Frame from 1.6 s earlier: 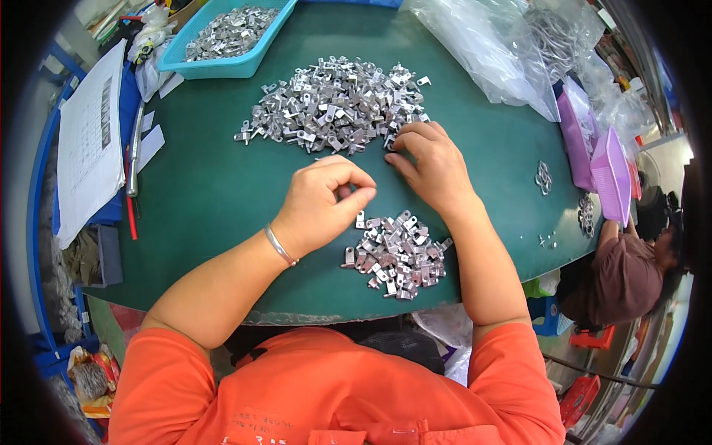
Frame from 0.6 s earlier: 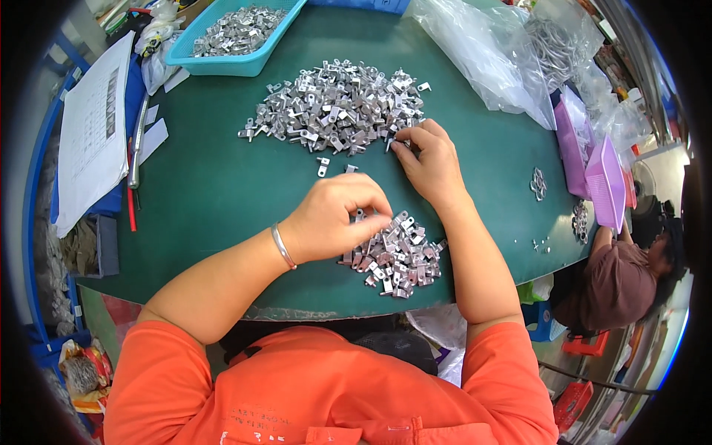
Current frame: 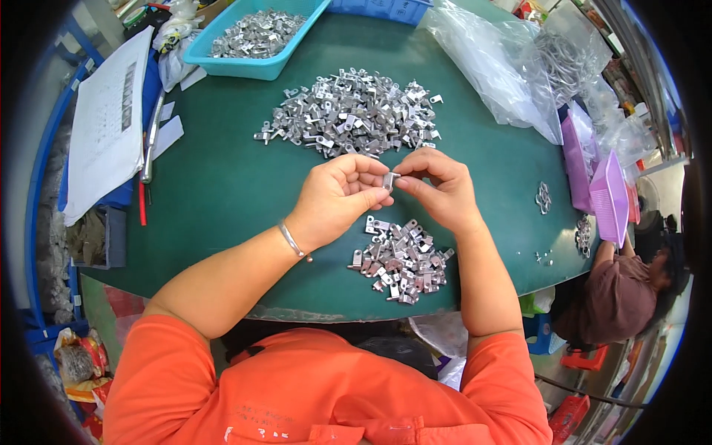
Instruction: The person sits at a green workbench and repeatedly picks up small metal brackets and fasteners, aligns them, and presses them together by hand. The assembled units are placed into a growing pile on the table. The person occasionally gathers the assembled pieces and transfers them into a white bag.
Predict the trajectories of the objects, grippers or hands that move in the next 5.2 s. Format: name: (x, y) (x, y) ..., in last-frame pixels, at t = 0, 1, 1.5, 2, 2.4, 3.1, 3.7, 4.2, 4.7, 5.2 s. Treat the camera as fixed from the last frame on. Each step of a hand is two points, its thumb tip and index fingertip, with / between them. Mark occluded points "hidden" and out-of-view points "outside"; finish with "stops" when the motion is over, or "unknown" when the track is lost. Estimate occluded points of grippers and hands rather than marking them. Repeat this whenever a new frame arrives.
small metal bracket: hidden (398, 186) (400, 183) (383, 189) (382, 194) hidden hidden hidden hidden hidden
small metal bracket: hidden hidden hidden hidden hidden hidden (407, 151) (404, 176) hidden hidden
small metal bracket: hidden hidden hidden hidden hidden (372, 180) (372, 180) (364, 183) (372, 221) hidden
left hand: (382, 189)/(385, 170) (349, 166)/(359, 148) (369, 199)/(383, 174) (375, 195)/(379, 182) (377, 199)/(381, 184) (346, 136)/(351, 117) (374, 214)/(377, 206) (365, 191)/(366, 179) (365, 220)/(365, 213) (366, 244)/(370, 237)
right hand: (403, 176)/(404, 167) (405, 194)/(403, 180) (413, 183)/(408, 179) (398, 189)/(400, 184) (400, 193)/(401, 187) (411, 169)/(407, 159) (413, 165)/(412, 156) (410, 168)/(402, 165) (417, 167)/(412, 157) (409, 237)/(410, 228)

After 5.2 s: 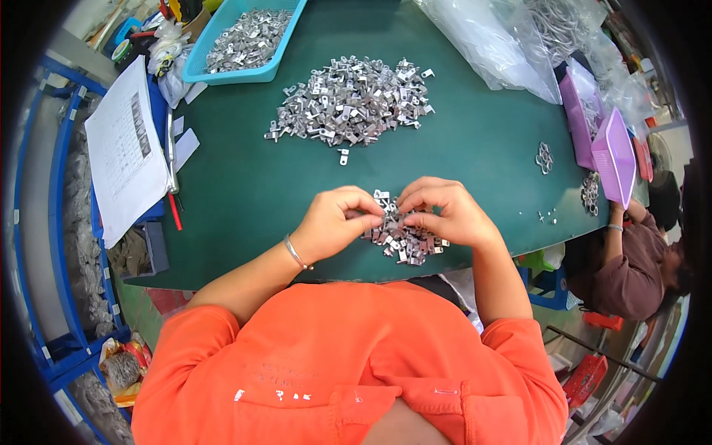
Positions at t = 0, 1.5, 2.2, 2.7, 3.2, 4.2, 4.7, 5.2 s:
small metal bracket: (344, 156) (366, 189) (387, 221) hidden hidden hidden hidden hidden
small metal bracket: hidden (373, 143) (414, 195) hidden hidden hidden hidden hidden
small metal bracket: hidden hidden hidden (396, 165) (415, 195) hidden hidden hidden
small metal bracket: hidden hidden hidden hidden hidden hidden (355, 139) (349, 174)
left hand: (376, 217)/(379, 211) (356, 192)/(359, 186) (374, 216)/(381, 213) (361, 162)/(364, 154) (359, 191)/(365, 183) (370, 222)/(376, 207) (344, 155)/(346, 138) (338, 169)/(342, 163)
right hand: (413, 208)/(413, 201) (395, 154)/(384, 145) (417, 197)/(412, 185) (400, 170)/(393, 161) (420, 196)/(410, 194) (365, 159)/(363, 150) (391, 176)/(383, 166) (374, 158)/(372, 154)

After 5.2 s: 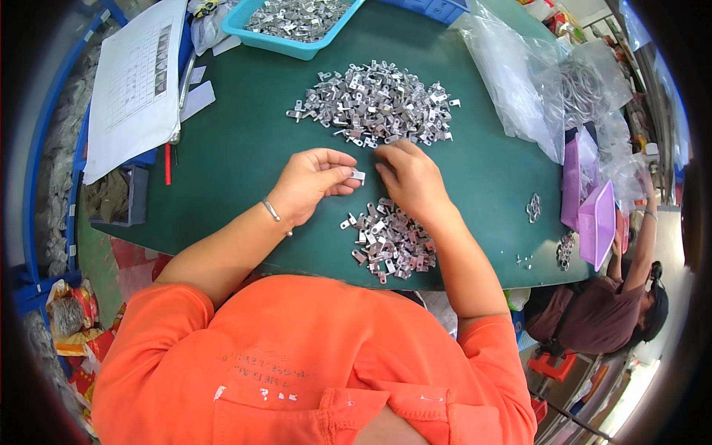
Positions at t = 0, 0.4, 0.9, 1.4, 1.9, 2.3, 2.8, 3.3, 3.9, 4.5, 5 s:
small metal bracket: (357, 175) (360, 195) hidden hidden hidden hidden hidden hidden hidden hidden hidden
small metal bracket: hidden hidden hidden (395, 157) (414, 186) hidden hidden hidden hidden hidden hidden
small metal bracket: hidden hidden hidden (368, 158) (374, 165) (369, 174) (373, 191) hidden hidden hidden hidden
small metal bracket: hidden hidden hidden hidden (388, 162) (384, 160) (399, 179) hidden hidden hidden hidden
small metal bracket: hidden hidden hidden hidden hidden hidden hidden (363, 172) (372, 197) hidden hidden
small metal bracket: hidden hidden hidden hidden hidden hidden (391, 152) (391, 155) (400, 199) hidden hidden
left hand: (349, 168)/(353, 163) (352, 191)/(356, 185) (342, 168)/(347, 145) (365, 171)/(364, 150) (368, 172)/(371, 162) (367, 178)/(371, 167) (368, 192)/(370, 183) (357, 172)/(364, 161) (369, 196)/(370, 186) (351, 165)/(353, 155) (351, 174)/(354, 162)
right hand: (385, 167)/(384, 162) (383, 166)/(385, 166) (401, 181)/(396, 168) (409, 165)/(412, 162) (425, 185)/(421, 183) (392, 174)/(391, 161) (409, 179)/(401, 173) (393, 161)/(392, 148) (409, 204)/(403, 195) (395, 164)/(395, 156) (407, 157)/(410, 155)

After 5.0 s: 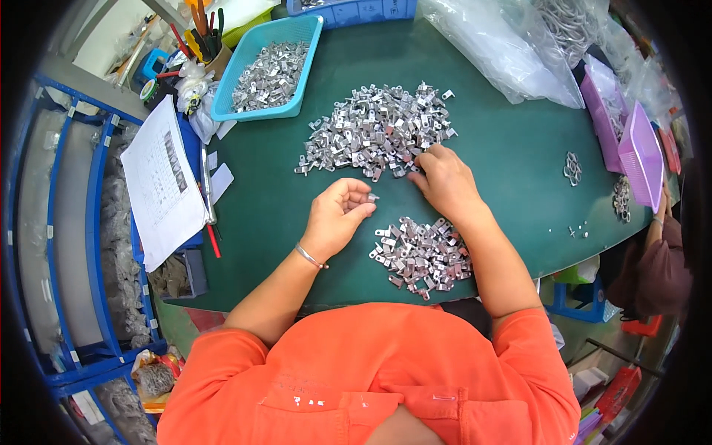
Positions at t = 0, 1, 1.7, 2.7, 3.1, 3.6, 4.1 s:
small metal bracket: hidden hidden hidden (391, 189) (394, 192) (400, 206) hidden
small metal bracket: hidden hidden hidden hidden (414, 154) (420, 168) hidden
left hand: (371, 206)/(370, 193) (375, 196)/(378, 178) (395, 204)/(396, 198) (382, 193)/(383, 185) (389, 200)/(384, 179) (392, 210)/(388, 195) (384, 178)/(383, 161)
right hand: (420, 169)/(422, 166) (408, 191)/(401, 179) (427, 187)/(420, 183) (428, 172)/(416, 165) (421, 159)/(419, 149) (428, 167)/(424, 168) (419, 160)/(421, 148)

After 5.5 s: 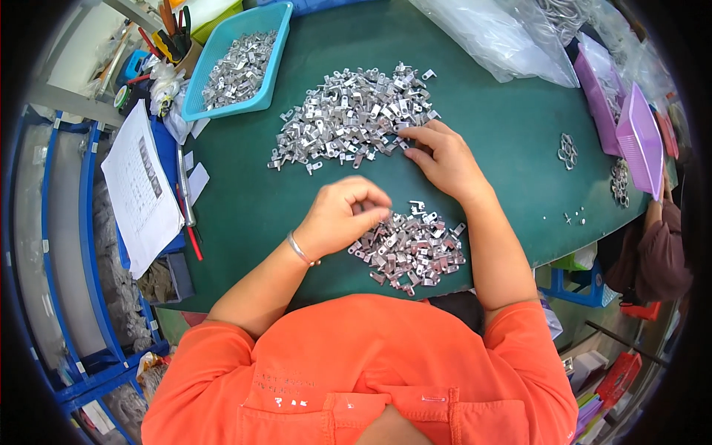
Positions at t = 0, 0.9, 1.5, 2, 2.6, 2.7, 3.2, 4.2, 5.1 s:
small metal bracket: hidden hidden (358, 161) (375, 177) (372, 232) (376, 232) hidden hidden hidden
small metal bracket: hidden hidden hidden (384, 147) (388, 167) (390, 175) hidden hidden hidden
left hand: (380, 208)/(383, 195) (365, 186)/(360, 174) (365, 177)/(364, 156) (366, 182)/(365, 166) (364, 225)/(366, 216) (365, 226)/(367, 215) (367, 167)/(373, 164) (355, 154)/(356, 145) (347, 166)/(358, 159)
right hand: (408, 156)/(403, 144) (402, 159)/(398, 149) (389, 167)/(378, 151) (388, 154)/(393, 148) (405, 169)/(402, 164) (409, 183)/(407, 178) (396, 147)/(403, 144) (409, 154)/(408, 150) (402, 168)/(394, 159)

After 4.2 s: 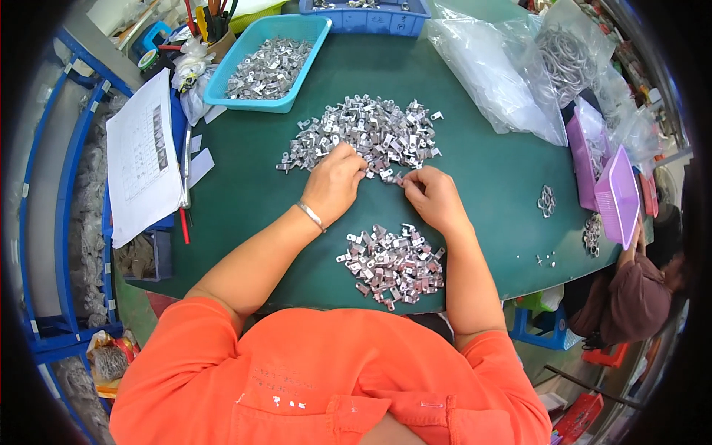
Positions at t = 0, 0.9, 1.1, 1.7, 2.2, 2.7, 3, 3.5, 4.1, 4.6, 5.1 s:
small metal bracket: hidden (367, 190) (371, 192) (376, 228) hidden hidden hidden hidden hidden hidden hidden
small metal bracket: hidden hidden hidden hidden hidden hidden hidden hidden (354, 199) (372, 205) hidden
left hand: (362, 174)/(364, 167) (354, 183)/(364, 179) (356, 186)/(367, 182) (367, 219)/(367, 218) (360, 209)/(363, 192) (350, 189)/(348, 184) (351, 191)/(354, 188) (370, 238)/(375, 234) (356, 198)/(353, 189) (367, 210)/(369, 190) (368, 207)/(373, 198)
right hand: (408, 184)/(408, 181) (403, 195)/(397, 186) (408, 197)/(402, 188) (398, 192)/(394, 187) (394, 184)/(393, 177) (400, 192)/(399, 194) (387, 214)/(386, 208) (387, 221)/(384, 214) (417, 184)/(414, 176) (410, 225)/(407, 218) (402, 192)/(398, 184)

